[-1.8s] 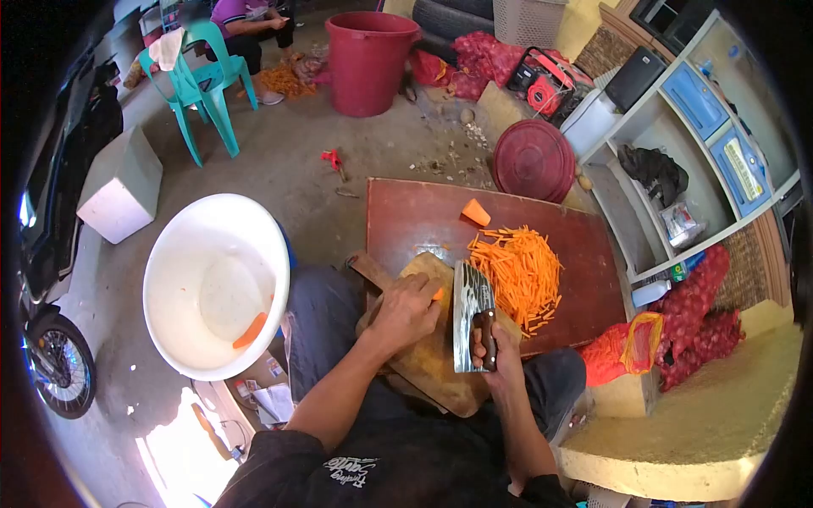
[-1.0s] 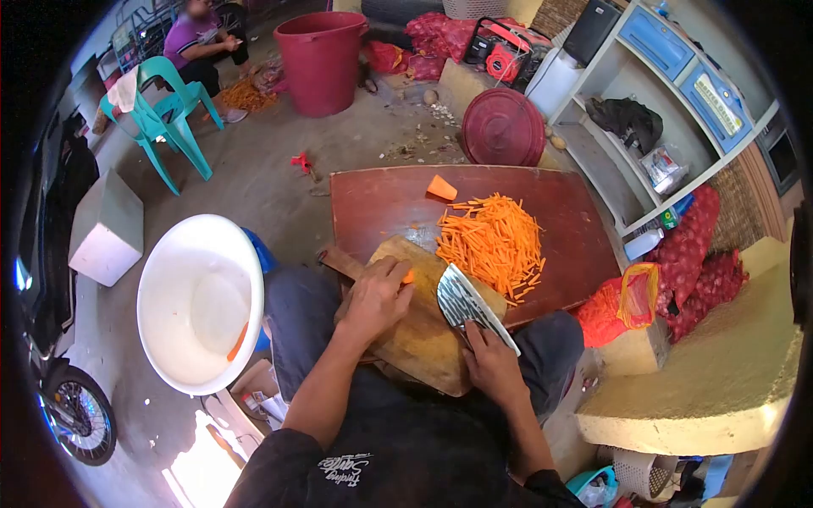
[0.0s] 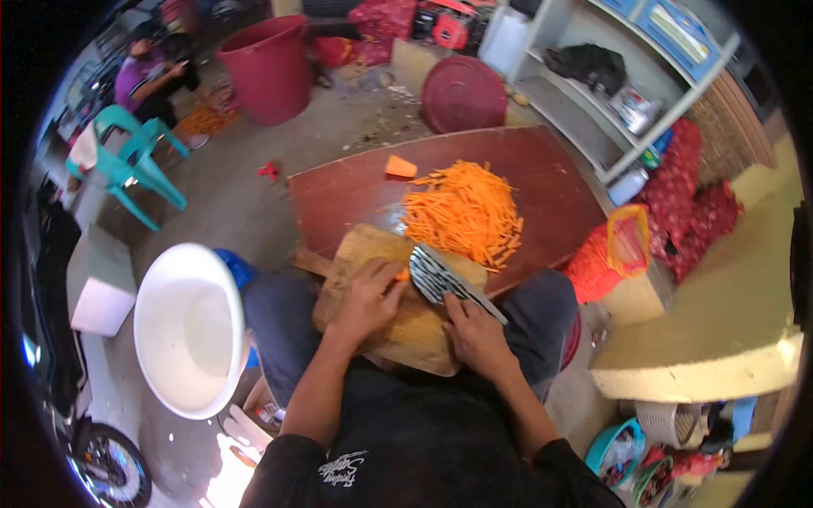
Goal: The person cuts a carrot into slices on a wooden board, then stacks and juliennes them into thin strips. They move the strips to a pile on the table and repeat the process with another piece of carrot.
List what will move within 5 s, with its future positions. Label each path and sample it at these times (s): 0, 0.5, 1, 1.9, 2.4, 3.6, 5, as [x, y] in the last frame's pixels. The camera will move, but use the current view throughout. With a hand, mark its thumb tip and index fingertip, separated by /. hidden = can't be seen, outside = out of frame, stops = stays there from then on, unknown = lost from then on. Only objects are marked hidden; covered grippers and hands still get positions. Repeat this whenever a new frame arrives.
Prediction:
cleaver with wooden handle: [447, 281] [447, 283] [449, 282] [429, 294] [425, 292] [421, 286] [414, 282]
left hand: [402, 282]/[404, 266] [401, 285]/[401, 264] [400, 281]/[396, 261] [388, 287]/[395, 269] [386, 289]/[394, 270] [386, 291]/[394, 270] [382, 293]/[390, 276]

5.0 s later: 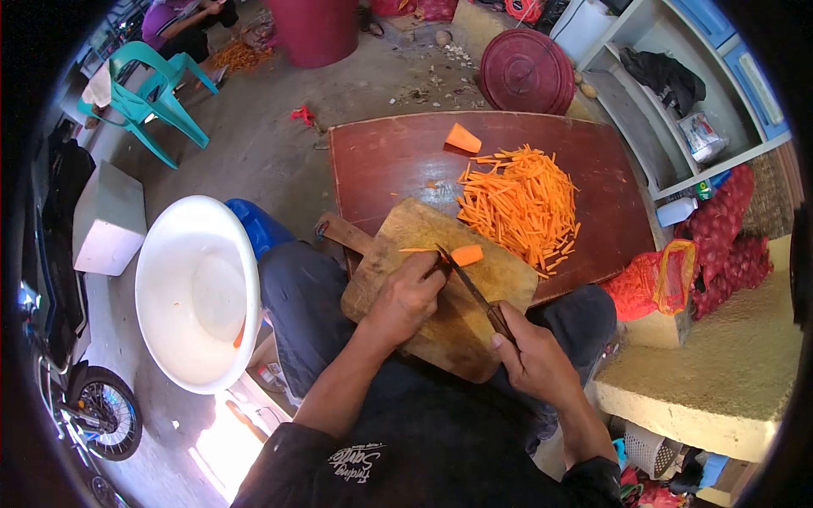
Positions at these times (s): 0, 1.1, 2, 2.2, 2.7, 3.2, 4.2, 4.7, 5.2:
cleaver with wooden handle: [473, 288] [466, 282] [467, 290] [470, 289] [468, 295] [468, 286] [510, 299] [507, 321] [499, 333]
carrot piece cut into slices and strips: [465, 255] [466, 257] [464, 260] [466, 258] [461, 259] [466, 257] [460, 263] [462, 258] [433, 288]
left hand: [429, 288]/[443, 272] [430, 287]/[445, 268] [428, 286]/[436, 276] [428, 287]/[434, 280] [430, 290]/[436, 280] [428, 290]/[432, 283] [441, 273]/[451, 249] [452, 272]/[459, 238] [436, 311]/[426, 263]
right hand: [491, 337]/[494, 308] [482, 317]/[480, 297] [481, 325]/[480, 305] [489, 331]/[487, 307] [478, 330]/[478, 309] [489, 332]/[486, 312] [520, 346]/[518, 323] [512, 358]/[512, 337] [507, 368]/[506, 350]

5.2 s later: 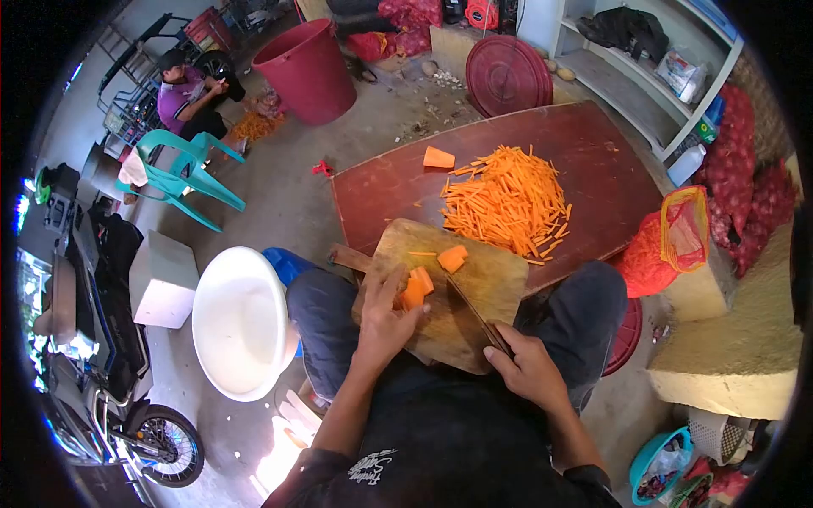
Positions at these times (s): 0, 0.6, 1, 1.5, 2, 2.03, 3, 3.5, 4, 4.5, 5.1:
cleaver with wooden handle: [476, 317] [454, 295] [454, 292] [453, 294] [452, 293] [452, 293] [440, 297] [438, 305] [437, 305] [426, 281] [418, 280]
left hand: [423, 307]/[403, 266] [424, 302]/[419, 271] [422, 301]/[418, 273] [422, 290]/[420, 261] [429, 302]/[420, 259] [429, 302]/[419, 260] [422, 298]/[423, 284] [414, 305]/[419, 286] [409, 304]/[416, 289] [408, 305]/[415, 289] [408, 306]/[412, 296]
right hand: [488, 350]/[489, 333] [466, 324]/[465, 309] [467, 322]/[463, 301] [466, 325]/[462, 301] [464, 324]/[461, 301] [464, 324]/[461, 301] [453, 323]/[454, 306] [449, 336]/[454, 318] [450, 335]/[454, 316] [440, 320]/[443, 300] [433, 318]/[436, 294]

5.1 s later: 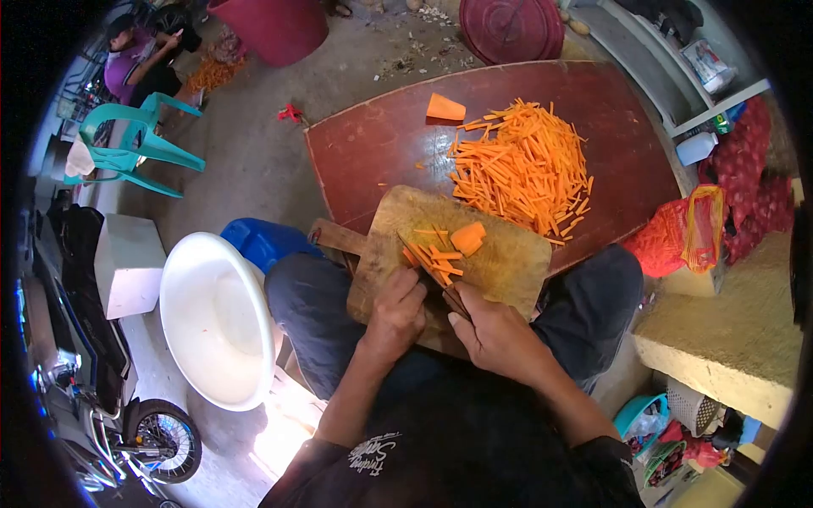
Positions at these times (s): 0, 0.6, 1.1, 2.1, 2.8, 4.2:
cleaver with wooden handle: [432, 272] [437, 283] [446, 291] [442, 294] [438, 293] [440, 302]
right hand: [454, 320]/[454, 288] [458, 328]/[464, 295] [467, 337]/[470, 319] [463, 337]/[466, 313] [458, 335]/[462, 316] [458, 336]/[469, 326]

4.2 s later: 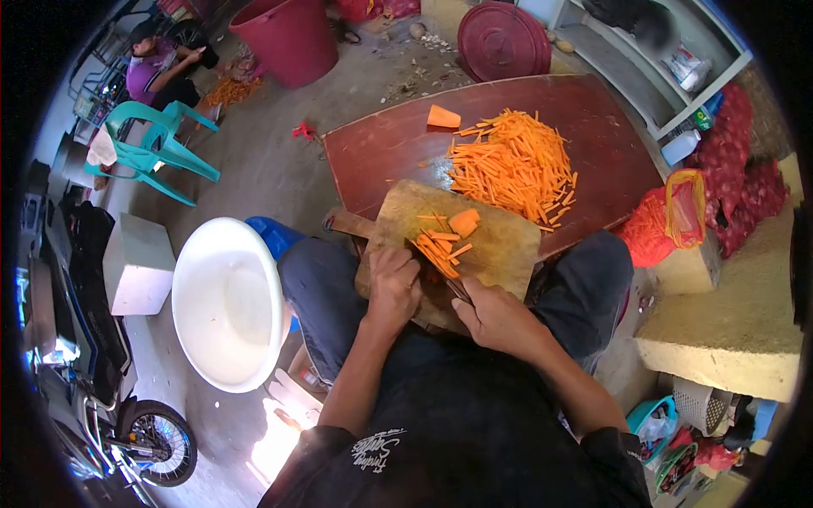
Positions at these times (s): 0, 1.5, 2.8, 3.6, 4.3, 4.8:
cleaver with wooden handle: [440, 273] [448, 262] [455, 249] [458, 285] [487, 287] [485, 270]
carrot piece cut into slices and strips: [438, 251] [441, 253] [446, 266] [446, 244] [451, 235] [439, 255]
left hand: [413, 276]/[417, 268] [426, 269]/[426, 257] [429, 270]/[434, 252] [440, 270]/[430, 233] [455, 253]/[452, 210] [458, 259]/[433, 211]
right hand: [456, 303]/[467, 297] [465, 292]/[475, 287] [478, 281]/[487, 274] [481, 325]/[484, 303] [506, 321]/[495, 292] [508, 293]/[492, 294]

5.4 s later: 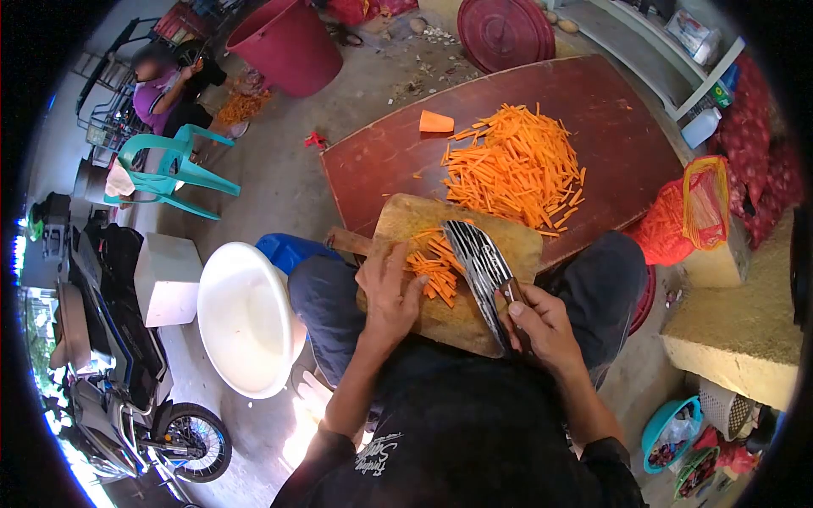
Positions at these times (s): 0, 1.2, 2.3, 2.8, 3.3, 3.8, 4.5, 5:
cleaver with wooden handle: [484, 273] [506, 288] [431, 275] [466, 276] [449, 274] [450, 287] [448, 281] [442, 294]
carrot piece cut into slices and strips: [434, 268] [456, 277] [447, 250] [462, 244] stops
small stack of carrot slices: hidden [468, 227] [374, 255] [429, 266] [429, 276] [428, 277] [415, 270] [424, 268]
left hand: [424, 280]/[403, 243] [467, 237]/[469, 209] [388, 262]/[377, 237] [437, 281]/[420, 251] [432, 291]/[424, 265] [432, 292]/[427, 266] [423, 287]/[427, 272] [419, 297]/[427, 279]
right hand: [510, 303]/[496, 298] [527, 328]/[523, 309] [452, 299]/[462, 294] [482, 299]/[492, 300] [470, 302]/[477, 292] [467, 312]/[467, 293] [465, 323]/[463, 296] [461, 338]/[463, 308]

